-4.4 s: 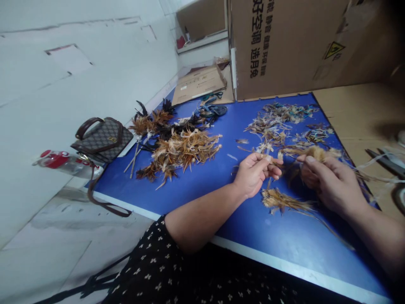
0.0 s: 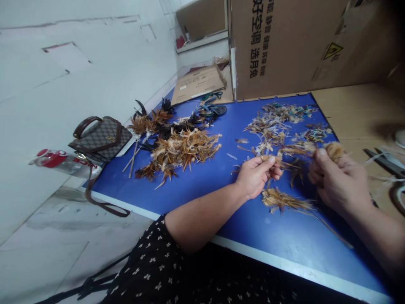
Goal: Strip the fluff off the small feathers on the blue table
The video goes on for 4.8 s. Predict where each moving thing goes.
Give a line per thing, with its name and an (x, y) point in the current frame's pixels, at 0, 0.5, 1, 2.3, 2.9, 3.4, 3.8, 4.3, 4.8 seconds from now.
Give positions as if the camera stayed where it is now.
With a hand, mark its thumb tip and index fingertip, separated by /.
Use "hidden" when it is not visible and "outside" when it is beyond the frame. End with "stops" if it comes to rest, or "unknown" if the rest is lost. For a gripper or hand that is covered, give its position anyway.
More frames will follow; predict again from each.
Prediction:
tuft of tan feather fluff: (333, 152) (309, 160) (301, 162) (309, 165) (305, 169) (311, 163) (306, 169) (310, 166) (304, 158)
small brown feather: (278, 162) (284, 161) (283, 164) (285, 172) (288, 179) (287, 172) (283, 171) (290, 176) (281, 171)
left hand: (279, 155)/(277, 161) (285, 162)/(282, 167) (287, 162)/(283, 169) (297, 173)/(291, 183) (303, 184)/(294, 197) (297, 173)/(290, 181) (292, 171)/(289, 182) (299, 179)/(291, 189) (287, 165)/(282, 170)
right hand: (316, 149)/(322, 164) (292, 166)/(297, 175) (289, 168)/(288, 176) (290, 173)/(286, 171) (289, 179)/(281, 175) (292, 170)/(287, 169) (291, 176)/(281, 169) (291, 179)/(288, 177) (298, 162)/(292, 168)

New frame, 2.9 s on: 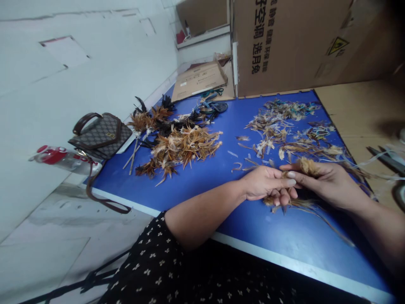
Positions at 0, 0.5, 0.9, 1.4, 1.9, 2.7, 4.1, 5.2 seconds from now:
tuft of tan feather fluff: (307, 167) (313, 160) (308, 166) (313, 163) (306, 156) (297, 166) (310, 160) (308, 156)
small brown feather: (290, 177) (288, 170) (285, 168) (292, 174) (283, 169) (284, 167) (286, 169) (282, 167)
left hand: (305, 181)/(295, 195) (299, 171)/(291, 179) (295, 168)/(291, 180) (301, 177)/(293, 187) (289, 162)/(283, 168) (293, 165)/(284, 170) (297, 168)/(289, 177) (288, 163)/(284, 168)
right hand: (290, 176)/(283, 173) (294, 168)/(289, 167) (293, 174)/(282, 167) (293, 177)/(290, 175) (301, 160)/(294, 166) (287, 178)/(283, 175) (294, 167)/(290, 169) (300, 159)/(297, 169)

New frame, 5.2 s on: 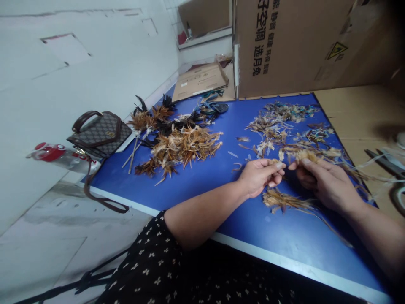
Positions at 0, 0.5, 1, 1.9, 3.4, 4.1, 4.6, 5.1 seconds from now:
tuft of tan feather fluff: (307, 158) (295, 167) (299, 165) (305, 160) (316, 156) (294, 169) (301, 161) (302, 162)
left hand: (288, 164)/(283, 169) (289, 162)/(282, 170) (285, 159)/(278, 167) (276, 151)/(272, 159) (281, 155)/(274, 163) (289, 162)/(283, 167) (281, 156)/(276, 163) (285, 158)/(278, 165)
right hand: (300, 160)/(296, 170) (290, 172)/(286, 179) unknown

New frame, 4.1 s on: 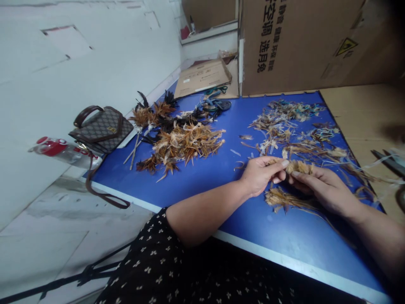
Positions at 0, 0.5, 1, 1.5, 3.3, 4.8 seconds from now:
tuft of tan feather fluff: (299, 168) (307, 160) (307, 161) (301, 164) hidden hidden
small brown feather: (285, 165) (284, 162) (286, 164) (286, 165) (279, 159) (292, 172)
left hand: (295, 161)/(288, 166) (286, 155)/(280, 162) (290, 157)/(283, 164) (291, 158)/(284, 165) (280, 150)/(275, 158) (296, 162)/(299, 164)
right hand: (292, 174)/(289, 183) (298, 163)/(295, 173) (299, 165)/(294, 173) (295, 167)/(291, 176) unknown

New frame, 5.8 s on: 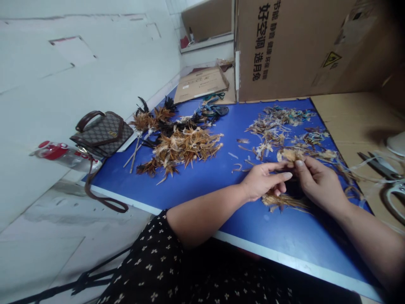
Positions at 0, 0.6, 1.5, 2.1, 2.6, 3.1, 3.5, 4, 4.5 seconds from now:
small brown feather: (285, 171) (284, 172) (284, 175) (278, 172) (276, 167) (282, 170) (280, 171) (284, 182) (282, 178)
left hand: (296, 174)/(293, 166) (291, 166)/(288, 173) (291, 171)/(286, 177) (285, 161)/(285, 164) (279, 156)/(282, 159) (287, 163)/(288, 164) (286, 163)/(287, 166) (292, 176)/(295, 185) (289, 168)/(290, 174)
right hand: (294, 163)/(296, 174) (284, 174)/(280, 181) (290, 176)/(278, 165) (297, 168)/(290, 165) (279, 174)/(280, 180) (286, 172)/(295, 181) (284, 176)/(287, 179) (295, 170)/(285, 164) (296, 170)/(294, 173)

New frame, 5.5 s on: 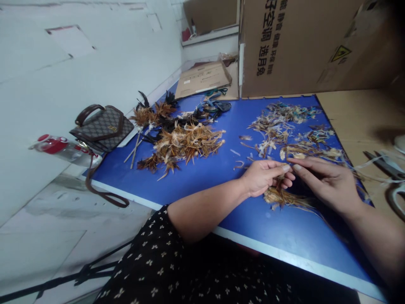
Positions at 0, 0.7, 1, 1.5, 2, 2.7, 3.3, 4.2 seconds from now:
small brown feather: (283, 176) (289, 179) (284, 179) (283, 178) (287, 168) (261, 151) (270, 157) (275, 164)
left hand: (295, 166)/(291, 173) (301, 176)/(294, 181) (298, 170)/(292, 176) (295, 165)/(288, 171) (295, 162)/(294, 165) (253, 134)/(253, 138) (261, 139)/(260, 144) (275, 148)/(274, 152)
right hand: (295, 169)/(289, 160) (297, 173)/(293, 174) (296, 168)/(291, 163) (295, 172)/(286, 160) (286, 173)/(282, 181) (312, 157)/(307, 164) (304, 162)/(304, 149) (296, 169)/(299, 174)

